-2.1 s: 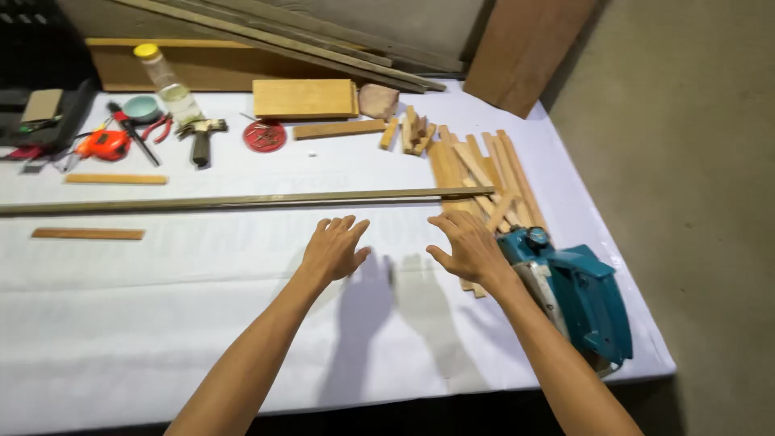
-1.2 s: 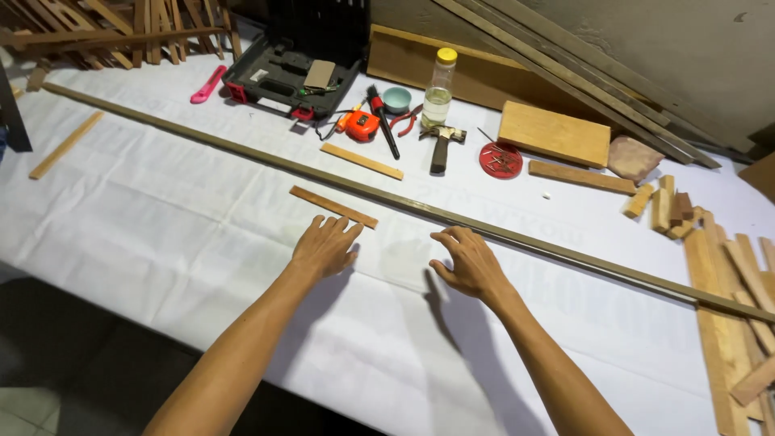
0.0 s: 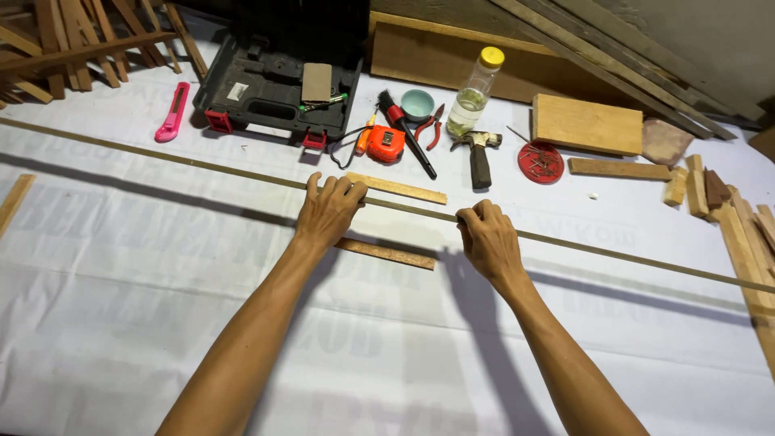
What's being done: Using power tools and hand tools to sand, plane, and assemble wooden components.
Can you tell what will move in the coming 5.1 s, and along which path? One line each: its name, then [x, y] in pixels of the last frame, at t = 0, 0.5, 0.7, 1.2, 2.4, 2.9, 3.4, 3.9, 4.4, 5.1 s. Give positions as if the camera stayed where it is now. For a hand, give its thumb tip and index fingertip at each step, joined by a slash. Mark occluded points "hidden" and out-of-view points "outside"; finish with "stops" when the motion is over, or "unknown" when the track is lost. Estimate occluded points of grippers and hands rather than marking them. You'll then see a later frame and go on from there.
long thin wooden strip: [406, 208] [447, 211] [459, 220] [468, 245] [353, 343] [341, 371] [347, 377] [358, 379] [331, 364] [331, 364]
left hand: [361, 199]/[357, 193] [440, 222]/[428, 211] [461, 234]/[448, 224] [452, 271]/[435, 267] [244, 391]/[217, 375] [227, 421]/[197, 406] outside/[233, 426] outside/[235, 427] [202, 429]/[195, 397] outside
right hand: [460, 224]/[462, 218] [549, 240]/[550, 233] [575, 251]/[575, 244] [579, 275]/[581, 267] [374, 395]/[378, 383] outside/[355, 418] outside/[398, 430] outside/[405, 429] [332, 420]/[350, 390] outside

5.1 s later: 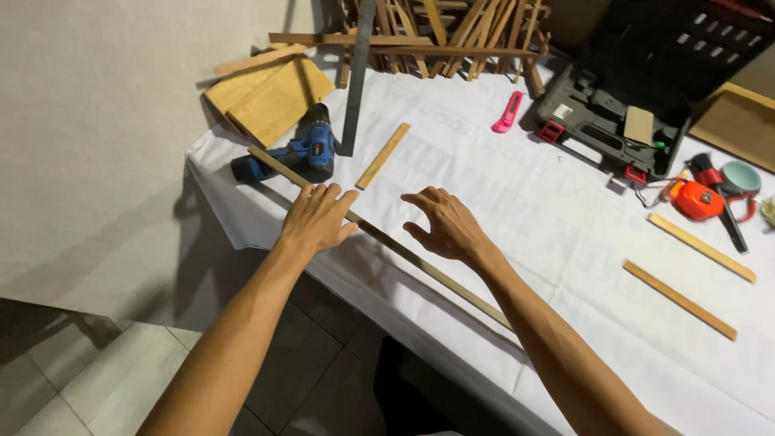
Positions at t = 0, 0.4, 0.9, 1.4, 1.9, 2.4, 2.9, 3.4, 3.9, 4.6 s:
blue cordless drill: [303, 153] [312, 157] [315, 158] [325, 140] [327, 134] [372, 155] [453, 119] [465, 110] [460, 109] [460, 123]
left hand: [354, 228]/[351, 192] [305, 171]/[305, 137] [296, 181]/[318, 114] [306, 158]/[321, 94] [309, 149]/[321, 85] [350, 169]/[371, 100] [456, 130]/[449, 72] [469, 123]/[458, 73] [464, 120]/[460, 93] [518, 187]/[542, 162]
right hand: [406, 227]/[405, 199] [347, 168]/[348, 137] [305, 165]/[327, 128] [316, 159]/[342, 105] [315, 148]/[343, 97] [354, 165]/[393, 128] [467, 120]/[488, 102] [478, 111]/[492, 98] [475, 122]/[489, 101] [573, 196]/[591, 170]

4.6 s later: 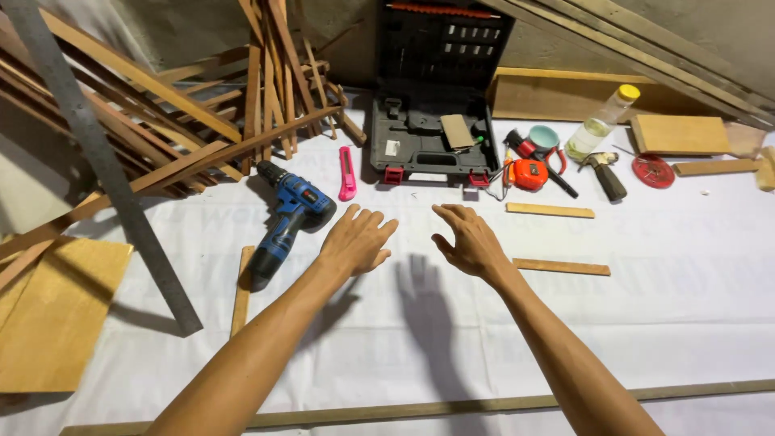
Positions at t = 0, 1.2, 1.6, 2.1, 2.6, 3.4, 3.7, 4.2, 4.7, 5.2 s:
folded piece of sandpaper: [457, 131] [459, 138] [491, 136] [534, 239] [598, 352] [644, 396] [589, 399] [438, 387] [546, 398] [458, 385]
left hand: [386, 254]/[392, 221] [452, 148]/[439, 130] [487, 150]/[482, 145] [553, 245]/[541, 241] [614, 383]/[580, 347] [646, 421]/[639, 374] [596, 420]/[571, 383] [447, 403]/[416, 364] [568, 414]/[526, 379] [471, 402]/[436, 369]
right hand: [435, 237]/[435, 206] [469, 160]/[467, 147] [504, 148]/[500, 132] [545, 252]/[537, 235] [615, 379]/[606, 360] [659, 413]/[650, 398] outside/[585, 392] outside/[433, 380] outside/[542, 392] outside/[456, 384]

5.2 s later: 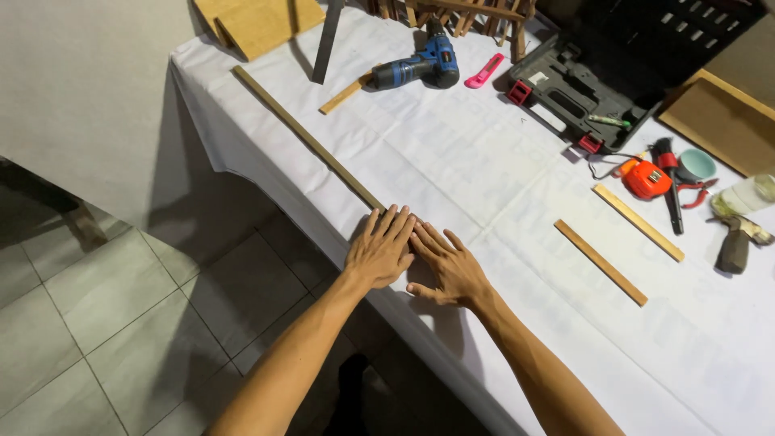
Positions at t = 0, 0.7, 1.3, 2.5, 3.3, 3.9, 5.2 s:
folded piece of sandpaper: [413, 230] [411, 225] [404, 214] [379, 195] [313, 118] [351, 159] [323, 139]
left hand: [412, 255]/[409, 214] [411, 247]/[406, 211] [406, 235]/[400, 199] [379, 217]/[377, 183] [312, 141]/[311, 109] [351, 189]/[349, 151] [324, 172]/[323, 129]
right hand: [406, 292]/[412, 230] [413, 280]/[413, 231] [405, 282]/[403, 216] [370, 257]/[378, 198] [295, 170]/[310, 117] [333, 220]/[348, 164] [297, 193]/[320, 143]

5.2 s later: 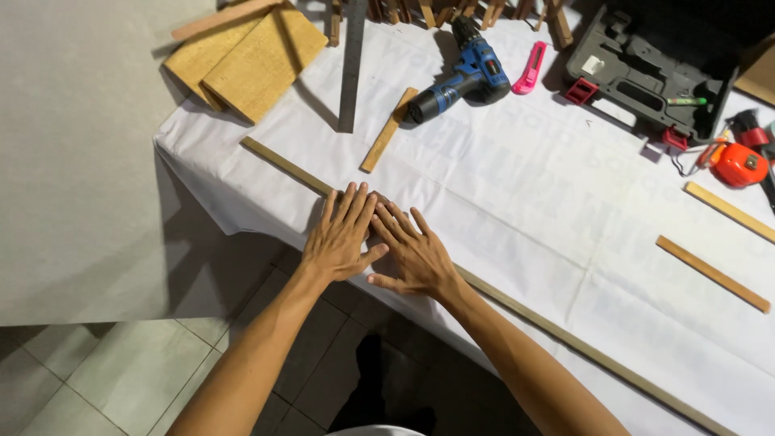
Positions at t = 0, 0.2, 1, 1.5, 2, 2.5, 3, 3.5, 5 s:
folded piece of sandpaper: [377, 207] [431, 238] [350, 188] [297, 154] [334, 172] [278, 134] [350, 187] [460, 259] [418, 216]
left hand: [389, 248]/[370, 192] [437, 278]/[425, 221] [368, 222]/[343, 176] [316, 185]/[289, 144] [342, 203]/[329, 168] [284, 163]/[272, 131] [353, 216]/[343, 183] [460, 292]/[449, 254] [422, 241]/[406, 211]
right hand: [366, 285]/[373, 213] [413, 314]/[425, 241] [350, 261]/[347, 194] [300, 223]/[296, 158] [338, 243]/[335, 178] [285, 206]/[282, 142] [353, 261]/[350, 195] [474, 341]/[461, 270] [443, 292]/[418, 219]

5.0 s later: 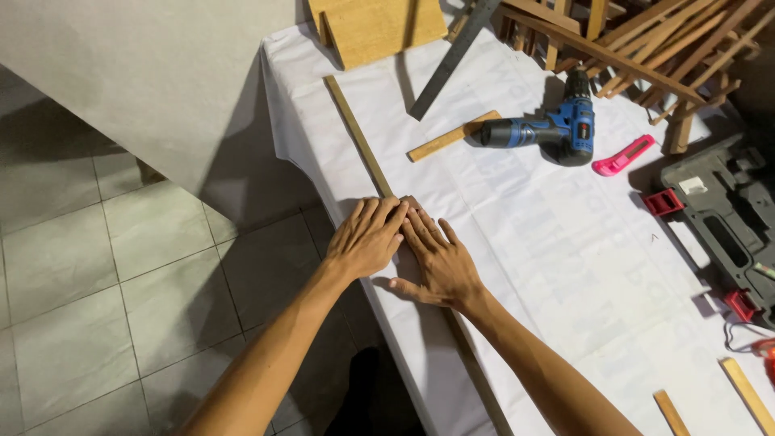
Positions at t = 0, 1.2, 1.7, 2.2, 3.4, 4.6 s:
folded piece of sandpaper: [408, 211] [414, 232] [451, 327] [416, 241] [429, 317] outside
left hand: [401, 236]/[402, 201] [399, 252]/[404, 221] [438, 352]/[441, 328] [406, 267]/[408, 243] [424, 337]/[443, 297] outside
right hand: [386, 286]/[408, 213] [386, 305]/[410, 237] [424, 415]/[448, 335] [390, 319]/[415, 247] [421, 347]/[441, 312] outside

